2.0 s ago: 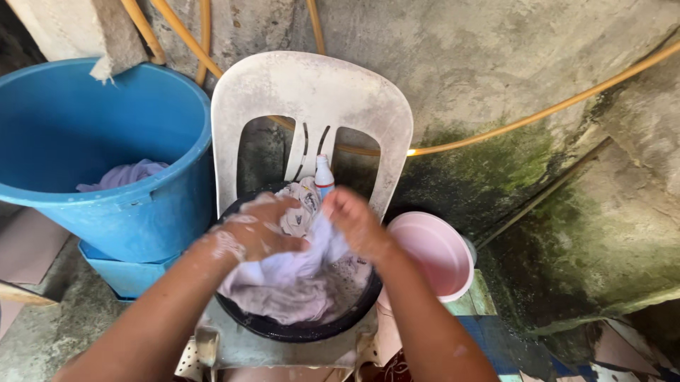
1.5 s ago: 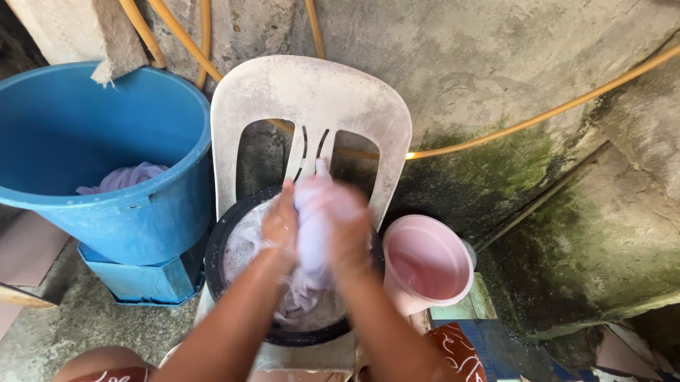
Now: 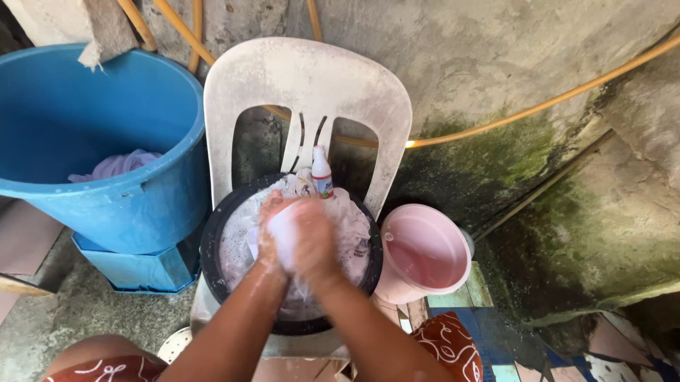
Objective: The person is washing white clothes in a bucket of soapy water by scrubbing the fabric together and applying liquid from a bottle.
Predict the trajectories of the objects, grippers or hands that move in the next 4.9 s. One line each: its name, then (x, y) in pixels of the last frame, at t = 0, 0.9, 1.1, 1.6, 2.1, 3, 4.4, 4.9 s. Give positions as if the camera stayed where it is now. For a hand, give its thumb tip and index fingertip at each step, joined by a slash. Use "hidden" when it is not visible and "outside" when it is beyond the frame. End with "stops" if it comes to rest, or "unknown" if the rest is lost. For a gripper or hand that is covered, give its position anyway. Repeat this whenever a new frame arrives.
plain lavender-white garment: (287, 239) (297, 248) (294, 237) (303, 245) (309, 252) (296, 259) (304, 257) (288, 249)
left hand: (286, 214)/(293, 210) (259, 201)/(252, 185) (222, 197)/(217, 183) (289, 227)/(308, 228) (278, 220)/(274, 228) (288, 286)/(281, 285) (295, 180)/(298, 197) (290, 215)/(295, 222)
right hand: (305, 220)/(291, 209) (350, 232)/(353, 229) (350, 254)/(348, 240) (288, 230)/(294, 220) (366, 216)/(363, 215) (331, 273)/(329, 270) (322, 226)/(322, 231) (270, 235)/(272, 234)

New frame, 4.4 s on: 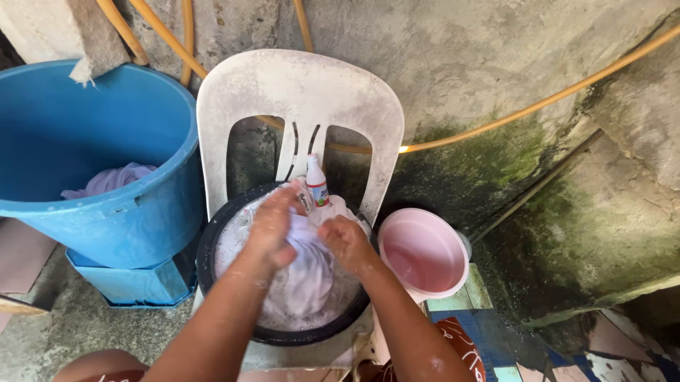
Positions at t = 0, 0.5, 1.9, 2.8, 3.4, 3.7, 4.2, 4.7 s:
plain lavender-white garment: (304, 260) (287, 252) (291, 254) (323, 246) (284, 257) (314, 264) (309, 222) (310, 248)
left hand: (294, 183)/(297, 200) (289, 218)/(294, 225) (305, 227)/(312, 241) (291, 214)/(290, 217) (309, 232)/(313, 236) (316, 228)/(321, 236) (287, 176)/(297, 178) (296, 226)/(317, 227)
right hand: (322, 229)/(321, 234) (270, 238)/(271, 237) (261, 280)/(277, 283) (349, 224)/(335, 215) (292, 248)/(295, 245) (330, 219)/(341, 222) (320, 258)/(324, 247) (302, 234)/(309, 228)

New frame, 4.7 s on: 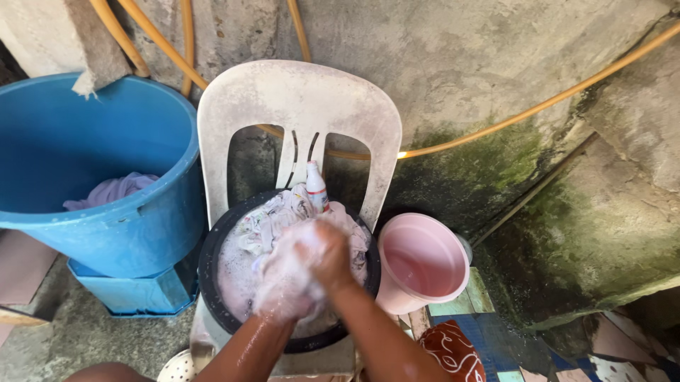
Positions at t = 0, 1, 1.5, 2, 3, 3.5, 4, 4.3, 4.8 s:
plain lavender-white garment: (300, 260) (292, 270) (330, 247) (308, 279) (282, 261) (288, 264) (320, 273) (299, 249) (309, 270)
left hand: (285, 238)/(307, 238) (326, 227)/(315, 217) (300, 228)/(307, 231) (298, 240)/(304, 248) (283, 223)/(301, 229) (293, 238)/(304, 235) (330, 244)/(329, 229) (240, 190)/(249, 193) (291, 233)/(300, 245)
right hand: (290, 247)/(297, 240) (313, 256)/(319, 239) (275, 248)/(273, 252) (300, 239)/(296, 243) (269, 261)/(268, 248) (273, 259)/(282, 259) (335, 215)/(326, 217) (342, 247)/(336, 235) (296, 222)/(301, 223)

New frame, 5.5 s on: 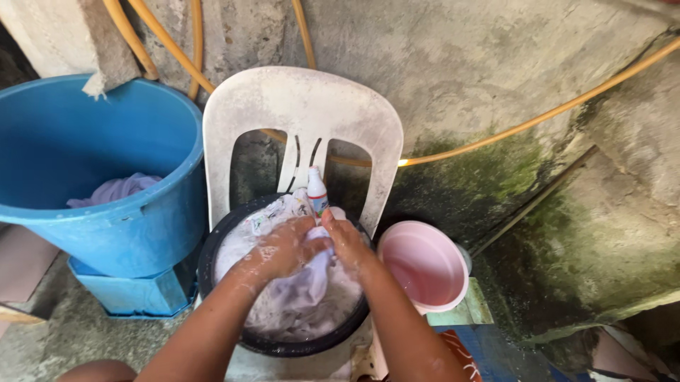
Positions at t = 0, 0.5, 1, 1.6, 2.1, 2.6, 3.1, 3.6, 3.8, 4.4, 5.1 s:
plain lavender-white garment: (302, 278) (300, 252) (299, 257) (312, 271) (299, 253) (290, 260) (312, 247) (280, 196) (298, 221) (304, 269) (292, 258)
left hand: (328, 244)/(315, 224) (263, 213)/(266, 211) (291, 223)/(304, 227) (335, 245)/(324, 235) (294, 212)/(300, 212) (297, 227)/(309, 228) (307, 235)/(302, 219) (252, 133)/(277, 139) (273, 194)/(301, 199) (283, 228)/(308, 235) (235, 213)/(272, 220)
right hand: (330, 214)/(313, 235) (332, 220)/(326, 215) (285, 238)/(289, 232) (337, 221)/(330, 231) (294, 218)/(290, 215) (273, 249)/(281, 250) (344, 192)/(341, 200) (324, 222)/(332, 207) (300, 211)/(302, 197) (309, 228)/(316, 225) (322, 231)/(314, 217)

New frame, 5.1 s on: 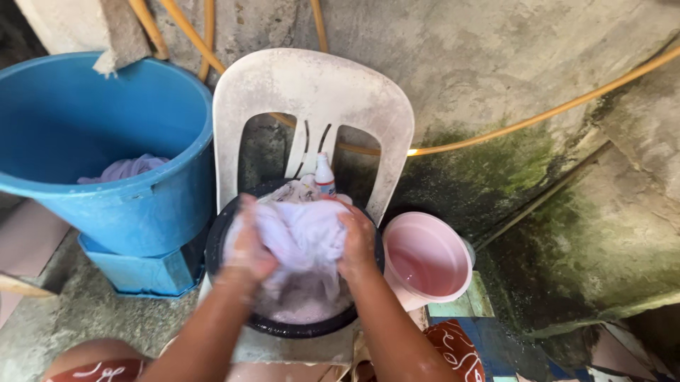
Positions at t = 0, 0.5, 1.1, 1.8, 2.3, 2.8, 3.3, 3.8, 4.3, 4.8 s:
plain lavender-white garment: (301, 242) (309, 258) (295, 209) (283, 245) (308, 232) (315, 239) (301, 243) (311, 255) (305, 250) (291, 254)
left hand: (245, 195)/(281, 203) (285, 216)/(309, 225) (258, 176)/(299, 177) (292, 217)/(314, 224) (238, 197)/(296, 207) (315, 235)/(317, 235) (320, 237)/(321, 241) (302, 231)/(312, 237) (293, 231)/(309, 238) (297, 239)/(318, 243)
right hand: (332, 217)/(324, 202) (300, 228)/(300, 225) (310, 253)/(309, 248) (290, 225)/(292, 218) (358, 208)/(361, 225) (316, 218)/(322, 222) (323, 215)/(322, 218) (269, 258)/(280, 264) (263, 275)/(274, 280) (289, 239)/(296, 244)

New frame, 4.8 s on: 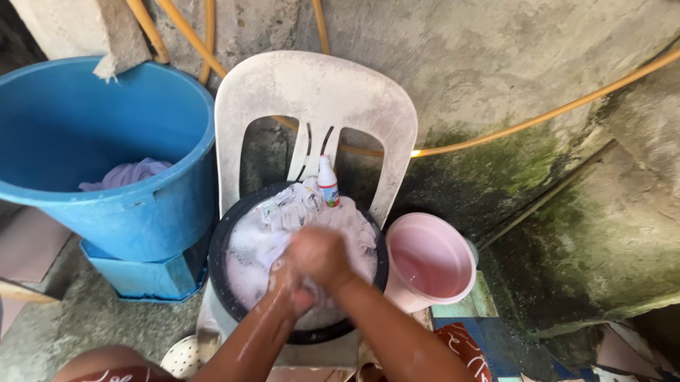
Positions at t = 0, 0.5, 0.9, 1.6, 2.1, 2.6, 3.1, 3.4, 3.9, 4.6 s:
plain lavender-white garment: (292, 260) (305, 270) (302, 269) (311, 267) (309, 261) (303, 226) (298, 286) (290, 286) (299, 278) (316, 281)
left hand: (297, 244)/(318, 248) (301, 247)/(320, 254) (297, 239)/(314, 249) (287, 227)/(302, 241) (294, 198)/(302, 205) (288, 155)/(289, 164) (299, 244)/(322, 253) (295, 237)/(318, 246) (297, 245)/(319, 255) (293, 248)/(291, 251)
right hand: (289, 245)/(297, 250) (300, 234)/(304, 240) (300, 229)/(309, 237) (267, 280)/(272, 276) (324, 227)/(316, 232) (348, 214)/(356, 211) (295, 241)/(304, 251) (270, 285)/(281, 288) (289, 258)/(297, 263) (353, 242)/(350, 244)

